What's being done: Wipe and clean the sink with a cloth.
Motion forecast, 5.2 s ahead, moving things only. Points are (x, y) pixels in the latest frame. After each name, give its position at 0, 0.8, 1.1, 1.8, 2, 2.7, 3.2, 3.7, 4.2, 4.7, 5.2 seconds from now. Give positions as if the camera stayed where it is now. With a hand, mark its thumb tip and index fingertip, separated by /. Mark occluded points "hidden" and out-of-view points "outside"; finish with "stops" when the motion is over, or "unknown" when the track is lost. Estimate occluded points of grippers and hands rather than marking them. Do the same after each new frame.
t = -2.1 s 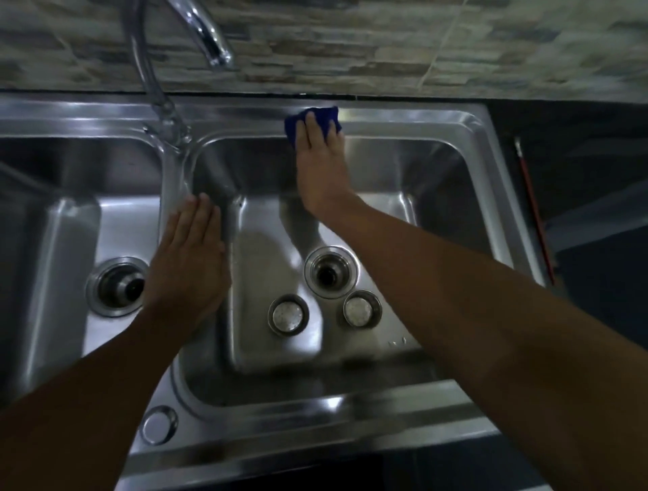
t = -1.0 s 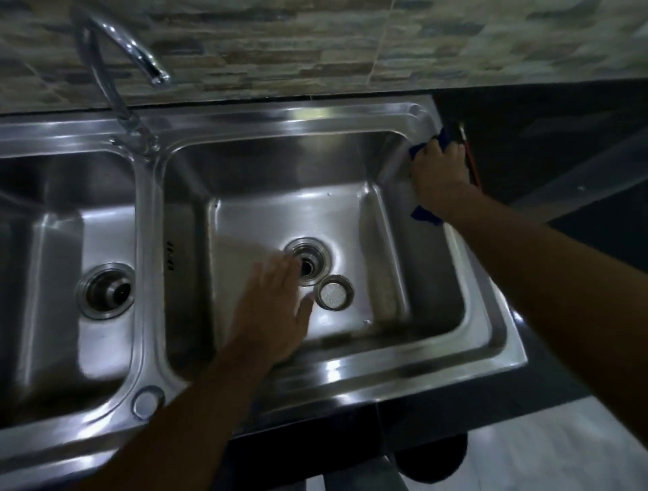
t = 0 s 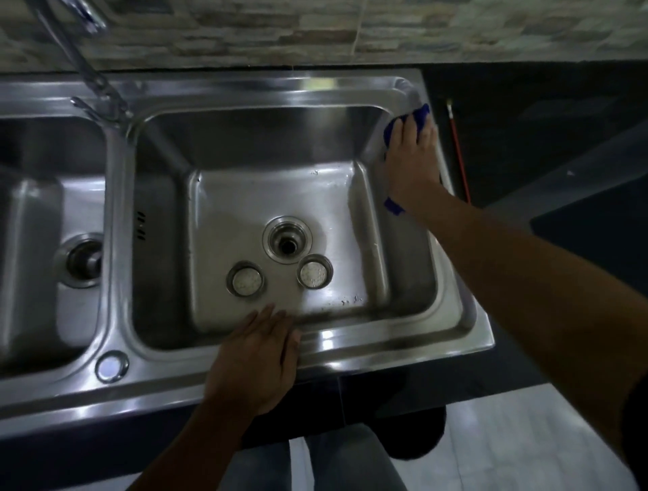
blue cloth: (407, 127) (272, 357) (174, 386) (194, 351) (219, 250) (285, 172) (204, 181) (348, 176) (289, 173) (369, 231) (354, 180)
left hand: (293, 335)/(289, 324) (117, 295)/(114, 255) (115, 295)/(101, 258) (131, 205)/(114, 162) (133, 203)/(116, 163) (156, 191)/(115, 158) (146, 192)/(117, 156) (147, 200)/(137, 163) (164, 203)/(141, 165) (174, 222)/(144, 180) (174, 226)/(148, 182)
right hand: (392, 168)/(405, 124) (267, 345)/(255, 319) (168, 346)/(167, 334) (186, 308)/(176, 306) (209, 211)/(201, 202) (281, 207)/(277, 176) (189, 222)/(183, 195) (316, 193)/(340, 169) (294, 204)/(282, 186) (362, 264)/(357, 227) (353, 211)/(343, 178)

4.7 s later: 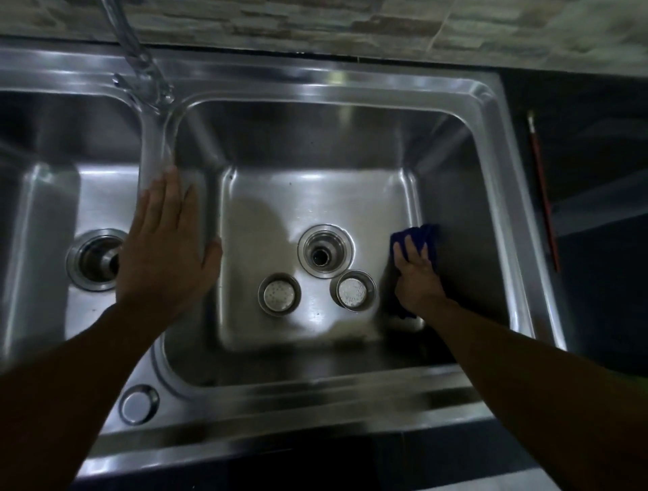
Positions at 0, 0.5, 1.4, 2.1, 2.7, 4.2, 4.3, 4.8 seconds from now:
blue cloth: (414, 248) (402, 190) (411, 287) (412, 260) (395, 288) (397, 217) (379, 208) (379, 213)
metal sink strainer basket: (353, 291) (353, 291) (353, 291) (361, 292) (362, 223) (355, 193) (353, 191) (347, 183)
left hand: (218, 232)/(185, 180) (216, 235)/(188, 182) (288, 278)/(288, 227) (364, 316)/(362, 273) (369, 246)/(358, 198) (366, 213)/(349, 168) (363, 210)/(346, 164) (359, 203)/(339, 155)
right hand: (404, 284)/(401, 242) (397, 224)/(388, 187) (415, 310)/(397, 282) (412, 291)/(391, 259) (405, 317)/(378, 294) (387, 241)/(381, 208) (364, 234)/(355, 204) (371, 244)/(358, 214)

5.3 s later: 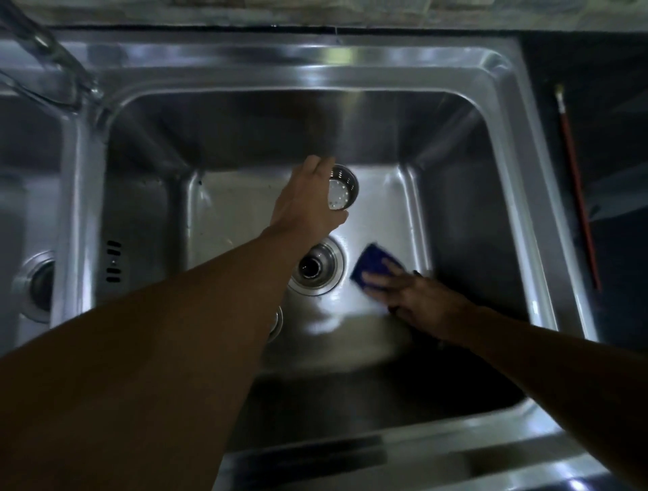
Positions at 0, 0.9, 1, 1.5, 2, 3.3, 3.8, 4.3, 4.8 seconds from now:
blue cloth: (377, 267) (374, 265) (382, 269) (343, 313) (347, 336) (306, 322) (236, 283) (259, 339) (279, 325)
metal sink strainer basket: (337, 188) (350, 213) (351, 213) (346, 216) stops
metal sink strainer basket: (275, 322) (275, 322) (275, 322) (275, 322) (275, 322) (230, 274) (166, 201) (163, 199) (167, 203)
left hand: (346, 213)/(330, 157) (358, 238)/(346, 184) (361, 240)/(347, 185) (255, 223)/(240, 183) (160, 260)/(157, 211) (246, 307)/(230, 245) (203, 227)/(169, 183) (203, 218)/(164, 176) (196, 229)/(162, 175)
right hand: (394, 302)/(363, 281) (379, 299)/(353, 277) (388, 303)/(362, 284) (374, 344)/(332, 331) (374, 352)/(343, 359) (336, 350)/(300, 338) (262, 312)/(224, 307) (285, 344)/(251, 349) (304, 349)/(269, 346)

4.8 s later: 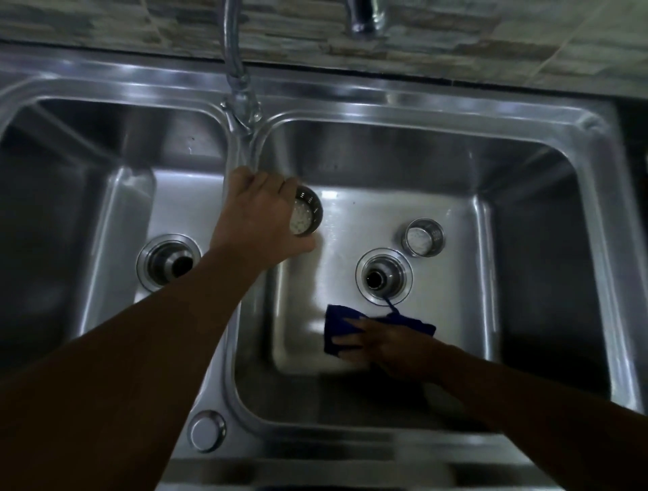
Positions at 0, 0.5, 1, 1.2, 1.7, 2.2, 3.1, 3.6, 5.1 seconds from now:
blue cloth: (352, 328) (358, 226) (340, 265) (353, 228) (375, 211) (336, 216) (363, 346) (363, 347) (540, 357)
metal sink strainer basket: (301, 211) (301, 207) (302, 207) (303, 207) (303, 206) (303, 207) (340, 254) (347, 259) hidden
left hand: (314, 235)/(290, 186) (315, 229)/(287, 182) (317, 226)/(288, 185) (318, 225)/(289, 184) (318, 225)/(289, 183) (319, 224)/(290, 183) (352, 274)/(334, 230) (360, 277)/(339, 239) (610, 377)/(620, 373)
right hand: (373, 353)/(342, 345) (348, 262)/(344, 221) (354, 299)/(330, 274) (351, 266)/(342, 230) (351, 236)/(366, 202) (344, 252)/(324, 222) (387, 370)/(357, 361) (383, 369)/(357, 352) outside/(638, 344)

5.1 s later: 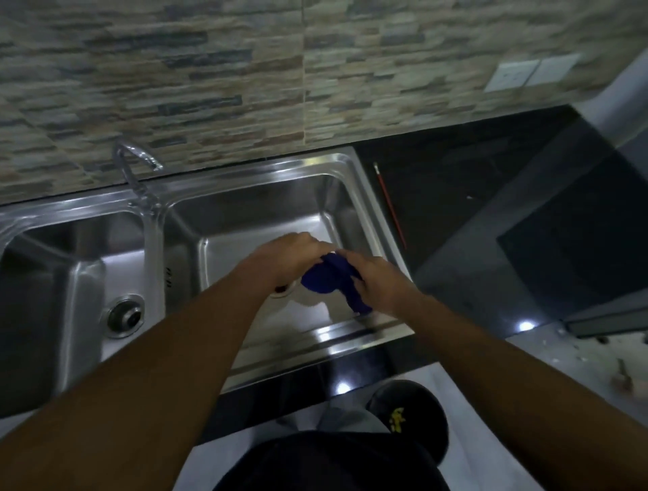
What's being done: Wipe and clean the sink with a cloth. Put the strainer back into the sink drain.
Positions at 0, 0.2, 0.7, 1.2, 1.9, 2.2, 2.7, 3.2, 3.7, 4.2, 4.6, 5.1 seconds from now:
blue cloth: (333, 278) (398, 247) (424, 287) (440, 283) (448, 282) stops
metal sink strainer basket: (293, 247) (293, 247) (293, 247) (293, 247) (293, 247) (293, 247) (293, 247) (287, 246) (269, 272) (273, 276) (267, 277) hidden
left hand: (319, 263)/(331, 262) (372, 233)/(386, 235) (418, 292)/(424, 272) (406, 284)/(430, 260) (249, 277)/(248, 248) (194, 271)/(192, 245) (183, 274)/(174, 251) (177, 272)/(173, 250) stops
right hand: (353, 276)/(337, 248) (424, 250)/(415, 226) (436, 309)/(437, 282) (437, 301)/(444, 275) (315, 284)/(306, 259) (268, 277)/(263, 250) (285, 264)/(283, 231) (277, 260)/(284, 233) (262, 288)/(266, 260) (269, 293)/(274, 265) (264, 290)/(267, 262) (236, 293)/(236, 260)

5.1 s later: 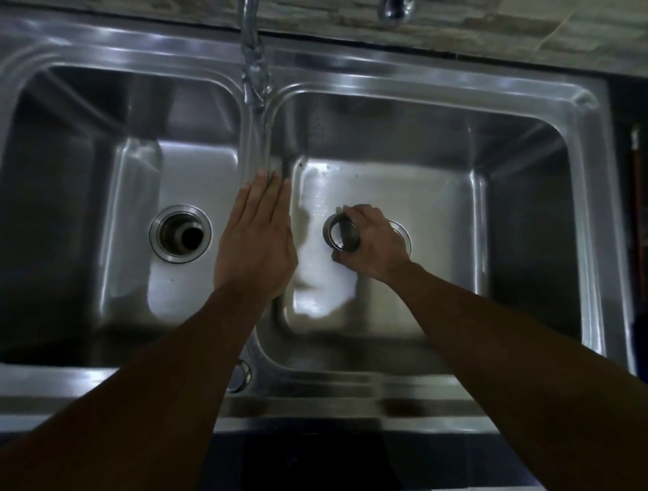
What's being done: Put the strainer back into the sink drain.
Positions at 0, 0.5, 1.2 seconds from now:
metal sink strainer basket: (342, 232) (337, 226) (172, 216)
left hand: (285, 218)/(279, 175) (233, 228)/(229, 179) (3, 262)/outside
right hand: (337, 256)/(346, 208) (314, 263)/(340, 199) (162, 248)/(149, 184)

